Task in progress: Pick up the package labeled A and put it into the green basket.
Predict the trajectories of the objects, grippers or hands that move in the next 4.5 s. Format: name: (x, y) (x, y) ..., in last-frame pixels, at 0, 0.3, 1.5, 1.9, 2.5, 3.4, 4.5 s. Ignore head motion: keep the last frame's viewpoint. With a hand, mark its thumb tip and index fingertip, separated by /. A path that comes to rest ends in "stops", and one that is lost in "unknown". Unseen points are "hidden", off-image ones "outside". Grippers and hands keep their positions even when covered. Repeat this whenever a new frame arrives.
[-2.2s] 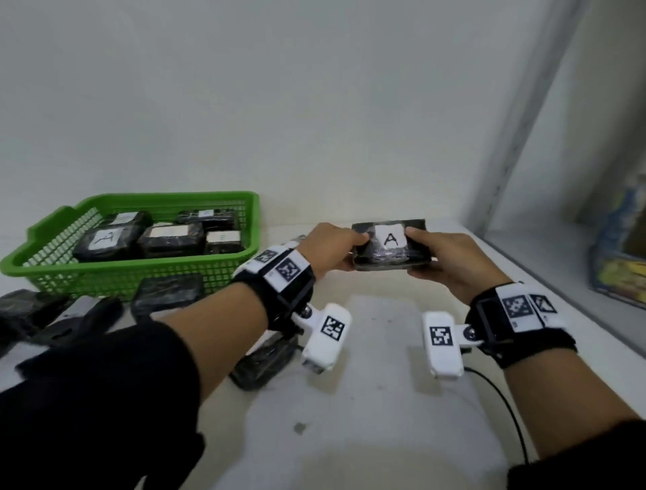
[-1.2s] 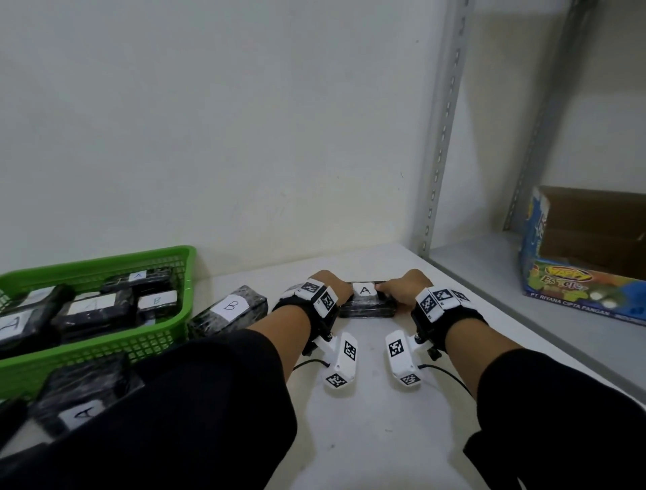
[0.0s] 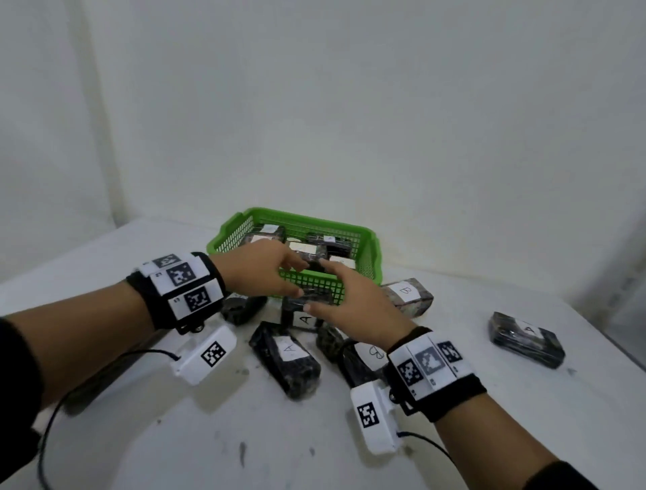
boxy black wrapped package labeled A: (306, 311) (305, 304) (317, 271) (318, 274) (318, 292) stops
left hand: (303, 292)/(305, 265) (292, 316)/(294, 293) (304, 280)/(305, 247) (305, 275)/(299, 264) (314, 292)/(314, 279) (313, 292)/(313, 277) (310, 314)/(309, 267)
right hand: (305, 303)/(321, 256) (309, 316)/(312, 295) (313, 278)/(330, 251) (320, 269)/(336, 258) (318, 286)/(334, 269) (325, 294)/(339, 276) (333, 290)/(328, 294)

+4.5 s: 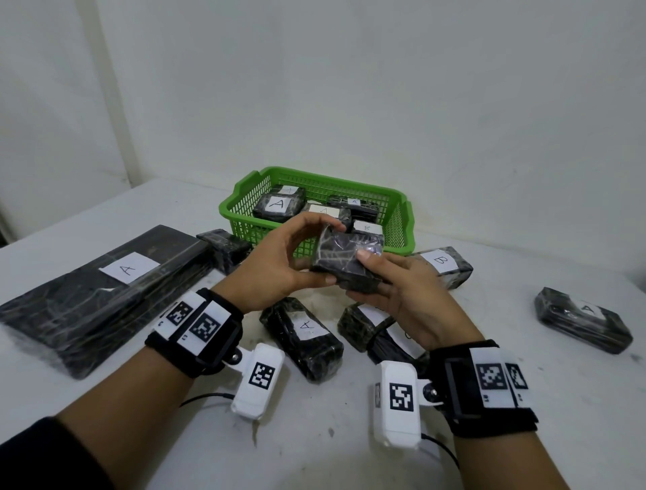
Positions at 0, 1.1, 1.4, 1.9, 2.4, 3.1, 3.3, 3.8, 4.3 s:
boxy black wrapped package labeled A: (347, 258) (353, 263) (351, 274) (346, 260) (347, 252) (346, 254) (352, 255) (350, 252) (348, 260)
left hand: (333, 283)/(332, 229) (347, 269)/(342, 228) (335, 267)/(345, 252) (331, 271)/(331, 242) (352, 259)/(337, 232) (339, 244)/(334, 228) (341, 251)/(343, 238) (338, 253)/(342, 236) (348, 261)/(339, 222)
right hand: (360, 256)/(354, 260) (363, 259)/(361, 254) (355, 262)/(356, 254) (353, 260)/(367, 225) (361, 257)/(361, 235) (342, 262)/(347, 245) (355, 260)/(356, 242) (355, 267)/(360, 236) (354, 275)/(358, 241)

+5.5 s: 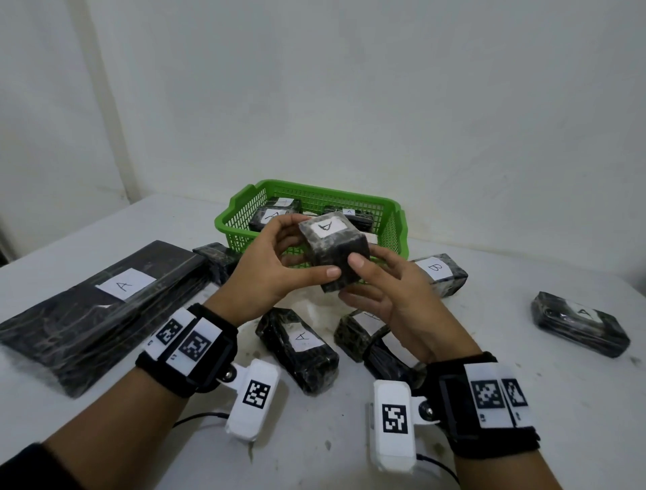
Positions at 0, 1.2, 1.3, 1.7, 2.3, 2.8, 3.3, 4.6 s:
boxy black wrapped package labeled A: (335, 250) (296, 221) (287, 209) (272, 205) (256, 226) stops
long black wrapped package labeled A: (298, 350) (298, 350) (298, 350) (298, 350) (298, 350) (298, 350) (298, 350) (307, 274)
left hand: (330, 272)/(310, 221) (291, 216)/(293, 215) (284, 202)/(282, 203) (245, 190)/(229, 180) (241, 206)/(245, 212) (242, 207)/(245, 215) (258, 193)/(254, 172) (291, 272)/(295, 253)
right hand: (346, 257)/(352, 245) (302, 211)/(318, 211) (292, 201)/(303, 209) (279, 194)/(291, 209) (253, 225)/(277, 237) (260, 220)/(273, 232) (286, 213)/(311, 189) (315, 276)/(323, 260)

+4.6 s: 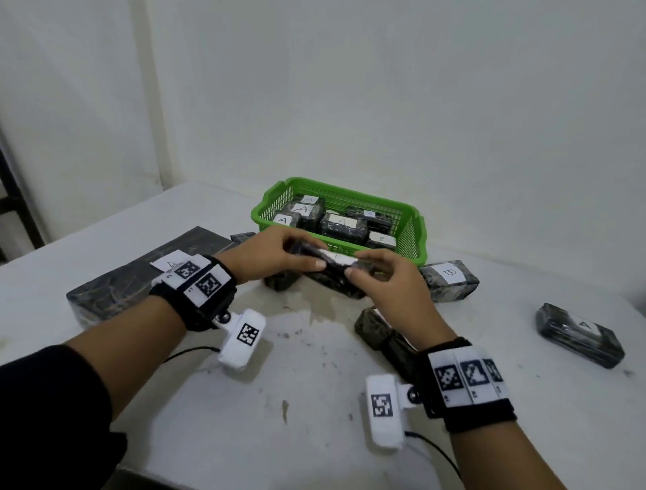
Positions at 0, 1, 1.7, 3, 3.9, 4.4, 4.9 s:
long black wrapped package labeled A: (333, 269) (354, 268) (358, 266) (363, 269) (360, 262) (363, 270) (362, 274)
left hand: (325, 265)/(327, 249) (341, 264)/(344, 253) (343, 269)/(350, 244) (348, 270)/(348, 257) (344, 263)/(349, 244) (352, 283)/(357, 246) (348, 268)/(355, 256)
right hand: (346, 271)/(353, 257) (364, 273)/(373, 255) (374, 277)/(385, 248) (377, 272)/(388, 252) (378, 274)/(388, 253) (387, 267)/(386, 254) (378, 281)/(384, 248)

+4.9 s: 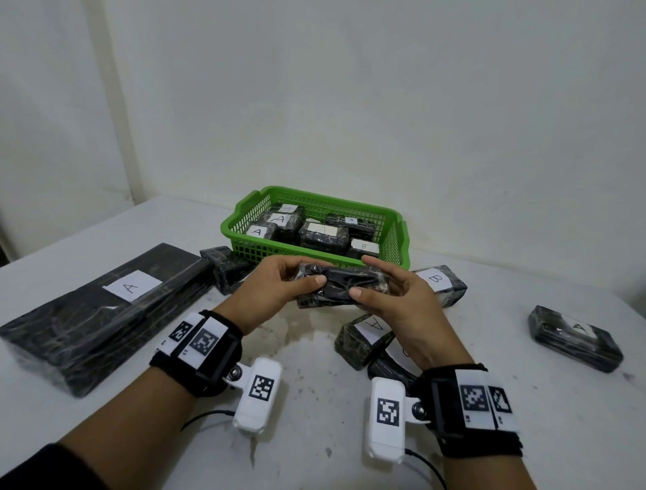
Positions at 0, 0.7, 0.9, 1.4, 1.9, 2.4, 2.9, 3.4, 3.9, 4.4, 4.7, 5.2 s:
long black wrapped package labeled A: (341, 286) (344, 272) (348, 274) (341, 277) (333, 288) (337, 273) (334, 286) (346, 272) (342, 280) (338, 276) (338, 265) (349, 269)
left hand: (323, 281)/(331, 267) (326, 297)/(327, 268) (333, 288)/(332, 253) (340, 282)/(346, 271) (335, 287)/(342, 266) (336, 302)/(331, 245) (324, 273)/(325, 238) (346, 290)/(343, 240) (335, 269)/(340, 257) (332, 275)/(347, 268) (325, 245)/(348, 261) (311, 252)/(319, 252)
right hand: (353, 294)/(361, 257) (362, 268)/(339, 273) (346, 282)/(335, 274) (346, 270)/(337, 266) (343, 284)/(344, 260) (354, 274)/(351, 250) (332, 290)/(340, 260) (345, 269)/(351, 258) (349, 280)/(355, 255) (340, 300)/(355, 252) (350, 288)/(357, 259) (366, 276)/(369, 266)

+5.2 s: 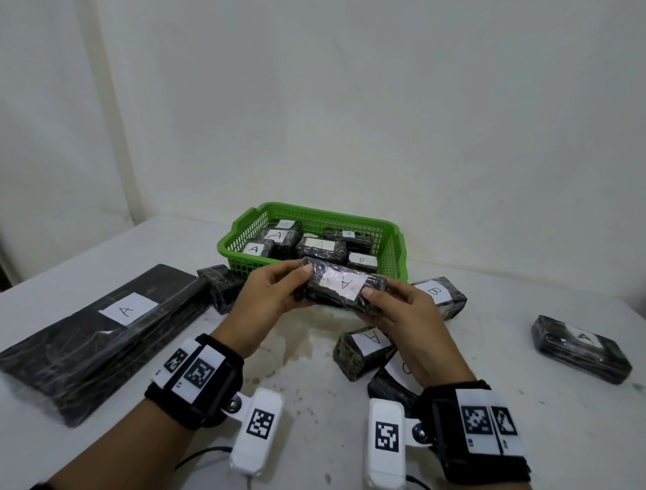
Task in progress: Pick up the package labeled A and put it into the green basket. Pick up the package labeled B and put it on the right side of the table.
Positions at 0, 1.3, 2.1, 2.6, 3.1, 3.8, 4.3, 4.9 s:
long black wrapped package labeled A: (343, 286) (330, 230) (295, 217) (286, 217) stops
left hand: (306, 269)/(315, 268) (310, 200)/(312, 216) (259, 221)/(258, 222) (260, 214)/(260, 217) (264, 195)/(258, 196) (372, 244)/(371, 211) (429, 308)/(436, 271) (443, 315)/(423, 296)
right hand: (362, 292)/(366, 281) (352, 228)/(350, 231) (309, 219)/(317, 218) (295, 215)/(309, 222) (315, 194)/(325, 199) (389, 235)/(411, 204) (443, 314)/(441, 268) (448, 319)/(444, 278)

